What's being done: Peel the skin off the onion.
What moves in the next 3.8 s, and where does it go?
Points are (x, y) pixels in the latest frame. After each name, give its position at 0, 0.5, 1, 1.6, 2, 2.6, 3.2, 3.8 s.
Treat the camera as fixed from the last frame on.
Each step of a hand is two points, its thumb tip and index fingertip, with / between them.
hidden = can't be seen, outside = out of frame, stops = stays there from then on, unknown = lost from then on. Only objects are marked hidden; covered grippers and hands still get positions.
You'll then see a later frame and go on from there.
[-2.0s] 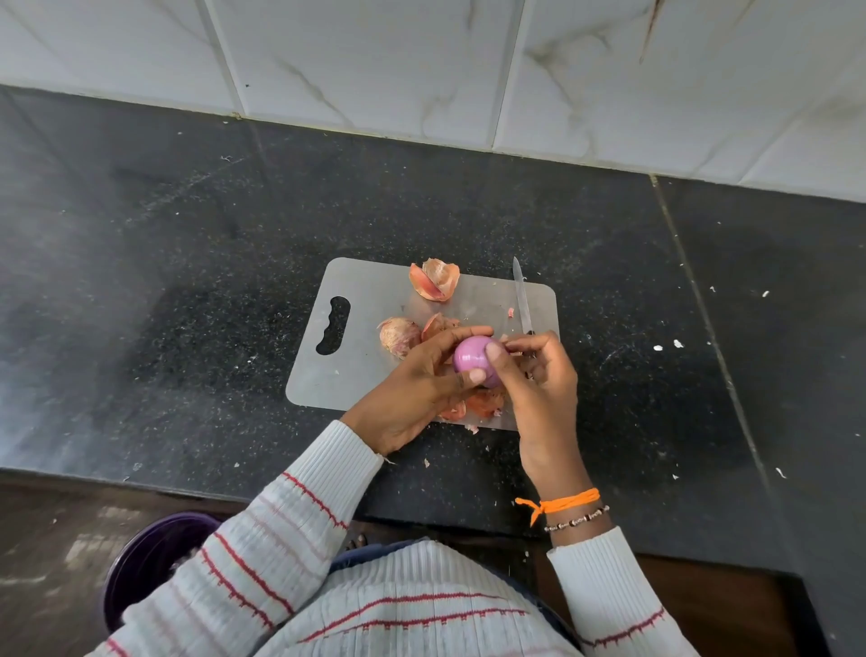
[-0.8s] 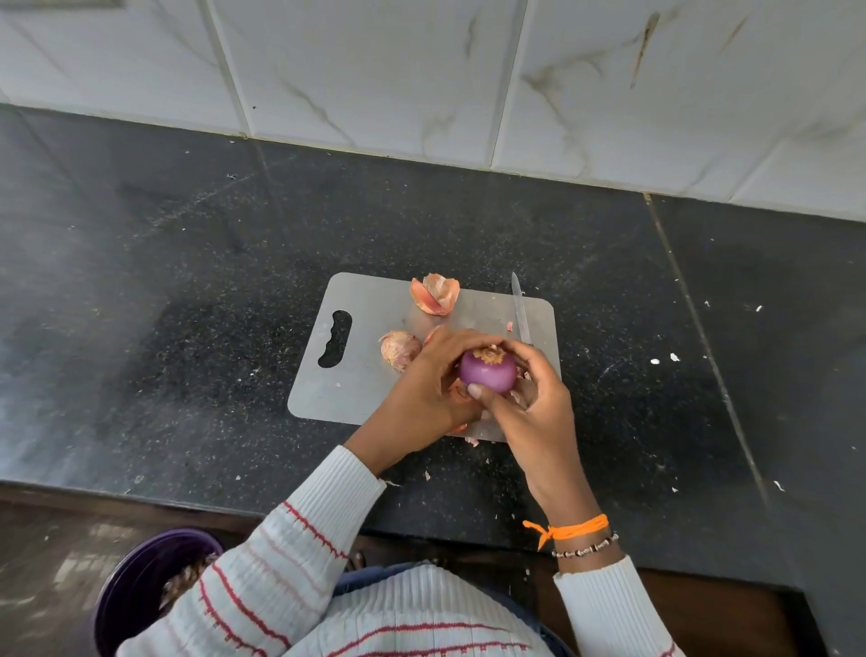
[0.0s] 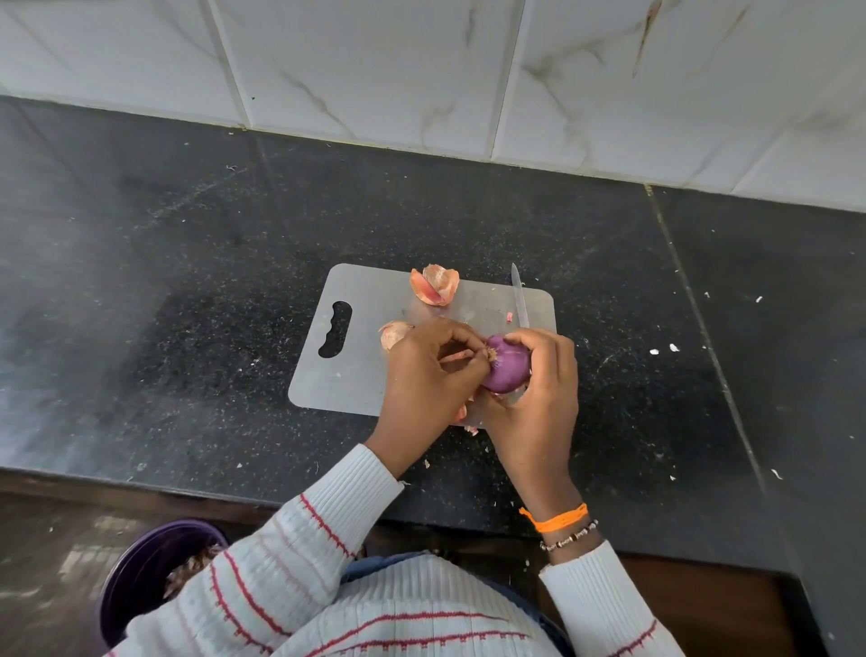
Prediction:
round purple onion: (505, 364) (513, 358) (479, 350) (471, 368) (466, 378) (467, 383) (472, 377) (475, 385)
left hand: (479, 355)/(486, 348) (466, 343)/(481, 344) (504, 379)/(487, 310) (497, 393)/(474, 317) (488, 399)/(474, 361) (467, 368)/(491, 367) (485, 364)/(481, 354) (476, 359)/(480, 362)
right hand: (474, 378)/(506, 337) (478, 364)/(537, 344) (500, 354)/(508, 351) (499, 370)/(497, 364) (494, 369)/(494, 368) (510, 357)/(493, 357) (498, 358)/(496, 358) (515, 353)/(496, 342)

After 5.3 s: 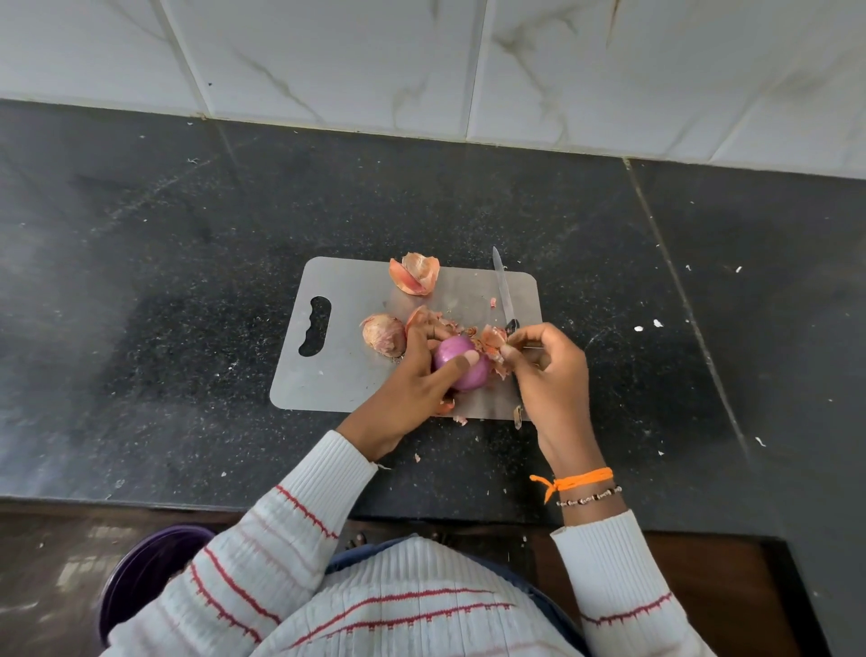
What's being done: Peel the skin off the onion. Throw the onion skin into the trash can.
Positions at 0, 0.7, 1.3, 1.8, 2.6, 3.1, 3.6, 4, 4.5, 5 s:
round purple onion: (461, 362) (479, 332) (494, 332) (488, 339) (486, 339) (478, 345) (484, 347) (486, 345) (491, 311) (472, 294)
left hand: (472, 351)/(457, 339) (467, 354)/(465, 344) (473, 306)/(464, 344) (495, 325)/(496, 308) (481, 332)/(487, 309) (461, 317)/(466, 316) (461, 337)/(472, 332) (445, 320)/(453, 327) (454, 325)/(443, 341) (388, 339)/(405, 306)
right hand: (503, 346)/(503, 340) (501, 334)/(484, 313) (520, 320)/(496, 305) (503, 335)/(489, 311) (506, 334)/(486, 317) (500, 338)/(480, 318) (503, 338)/(486, 322) (507, 337)/(491, 322) (480, 331)/(492, 287) (482, 294)/(478, 287)

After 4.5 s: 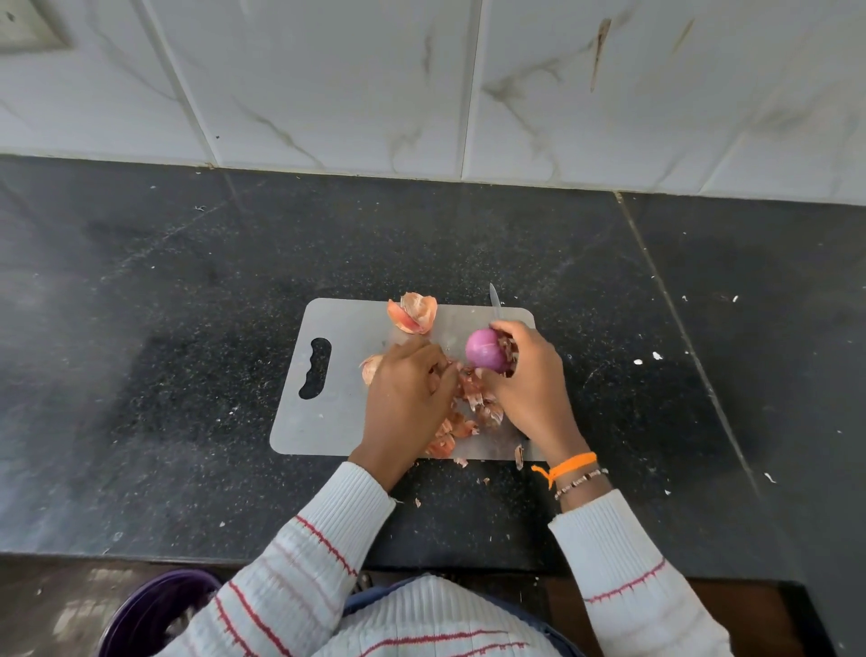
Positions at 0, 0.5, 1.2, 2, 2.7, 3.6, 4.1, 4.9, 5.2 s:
round purple onion: (487, 351) (469, 334) stops
small oblong onion: (371, 368) (380, 371) (392, 375) (407, 363) (416, 377) (406, 379) stops
black-handled knife: (495, 298) (495, 298) (506, 346) (494, 346) (455, 373) (454, 396) (453, 398) (439, 388) (445, 394)
large cup-shaped onion skin: (413, 313) (413, 313) (413, 313) (413, 313) (397, 326) (428, 302) stops
left hand: (451, 365)/(439, 383) (386, 380)/(402, 346) (381, 384)/(380, 354) (393, 357)/(420, 354) (415, 377)/(427, 351) (414, 378)/(395, 361) (420, 375)/(399, 365) (417, 376)/(406, 367) (422, 370)/(404, 365)
right hand: (478, 369)/(487, 325) (478, 332)/(474, 326) (495, 388)/(512, 369) (490, 392)/(511, 363) (480, 410)/(469, 369) (471, 421)/(460, 412) (452, 427)/(455, 373) (451, 434)/(448, 371) (452, 416)/(441, 369)

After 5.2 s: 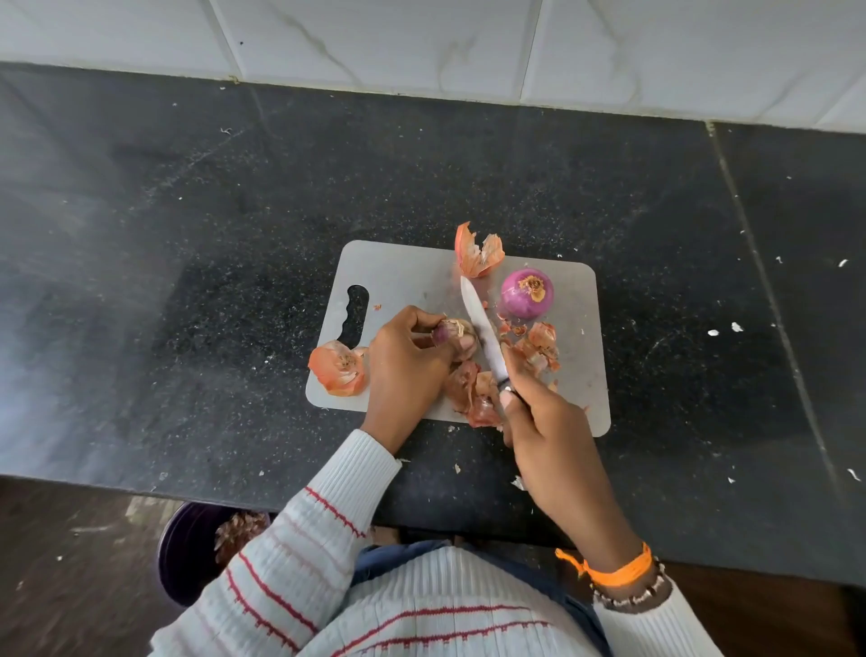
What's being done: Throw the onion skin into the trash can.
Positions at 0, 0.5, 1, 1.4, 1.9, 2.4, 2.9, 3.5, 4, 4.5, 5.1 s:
small oblong onion: (456, 339) (454, 337) (455, 339) (457, 341) (454, 342) (450, 319) (461, 338) (464, 334) (492, 344) (491, 356) (466, 340)
black-handled knife: (497, 363) (505, 363) (499, 372) (492, 359) (484, 357) (505, 359) (502, 374) (520, 411) stops
left hand: (469, 332)/(449, 324) (465, 331)/(446, 322) (462, 332)/(445, 321) (463, 336)/(452, 323) (460, 329)/(445, 320) (427, 317)/(448, 298) (449, 336)/(459, 316) (466, 349)/(458, 313) (482, 354)/(489, 312) (477, 356)/(488, 324) (463, 337)/(462, 310)
right hand: (503, 388)/(493, 334) (498, 406)/(514, 381) (499, 407)/(495, 377) (487, 402)/(489, 350) (489, 414)/(491, 367) (496, 384)/(499, 349) (509, 356)/(502, 328) (506, 347)/(495, 330) (477, 356)/(501, 311) (502, 326)/(506, 331) (509, 357)/(518, 346)

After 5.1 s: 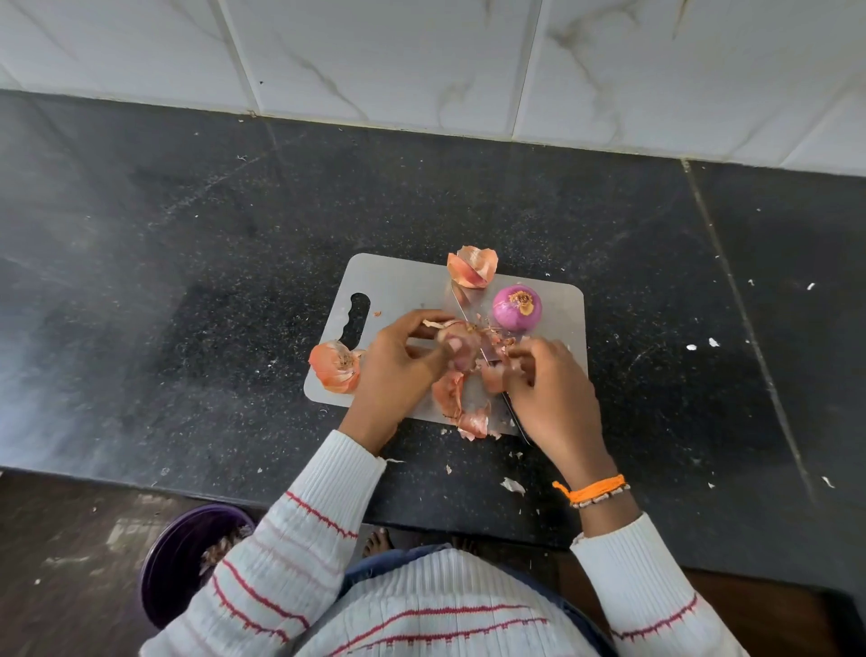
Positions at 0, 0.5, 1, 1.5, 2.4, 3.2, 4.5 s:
small oblong onion: (459, 345) (444, 342) (437, 339) (440, 338) (431, 321) (461, 359) (488, 363)
black-handled knife: (492, 370) (481, 355) (503, 320) (467, 342) (466, 339) (487, 398) (487, 398)
large cup-shaped onion skin: (472, 267) (472, 267) (481, 258) (491, 275) stops
left hand: (456, 342)/(455, 317) (449, 344)/(445, 317) (445, 344)/(439, 321) (442, 343)/(438, 314) (429, 323)/(424, 299) (456, 343)/(457, 340) (462, 348)/(476, 339)
right hand: (499, 363)/(507, 354) (500, 352)/(512, 358) (500, 340)/(509, 336) (477, 394)/(485, 323) (483, 387)/(469, 318) (455, 373)/(452, 335) (468, 386)/(478, 327)

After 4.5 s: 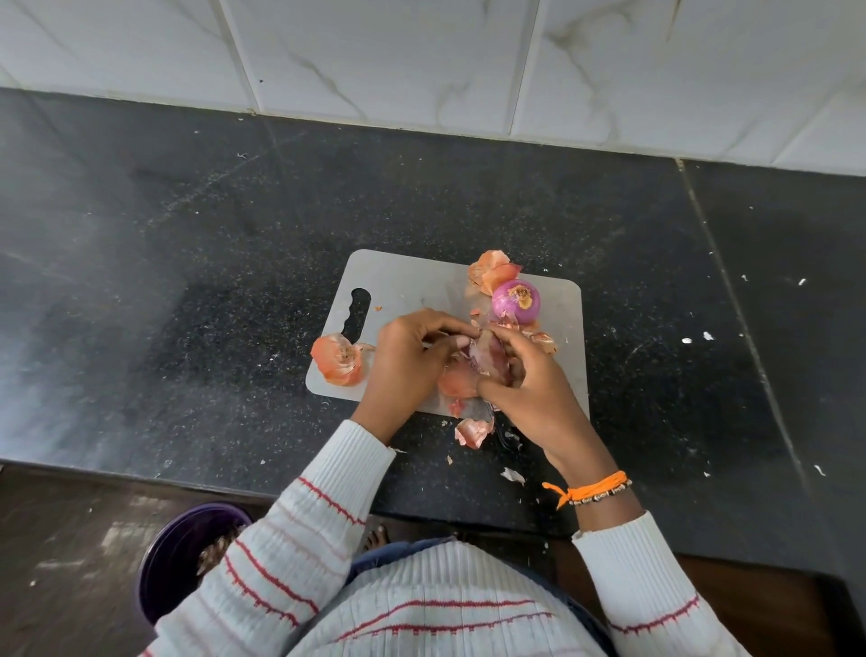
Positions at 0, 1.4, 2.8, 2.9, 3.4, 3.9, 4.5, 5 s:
small oblong onion: (489, 355) (488, 334) (492, 359) (493, 358) (485, 348) (491, 342) (505, 339) (581, 308)
left hand: (463, 340)/(477, 331) (469, 313)/(471, 313) (496, 346)/(498, 335) (490, 347)/(494, 335) (437, 328)/(458, 299) (497, 361)/(494, 314) (430, 312)/(459, 316) (490, 338)/(510, 342)
right hand: (468, 378)/(478, 320) (468, 364)/(486, 308) (474, 372)/(485, 327) (472, 375)/(488, 321) (466, 377)/(493, 313) (510, 329)/(490, 316) (520, 324)/(489, 328) (578, 291)/(574, 300)

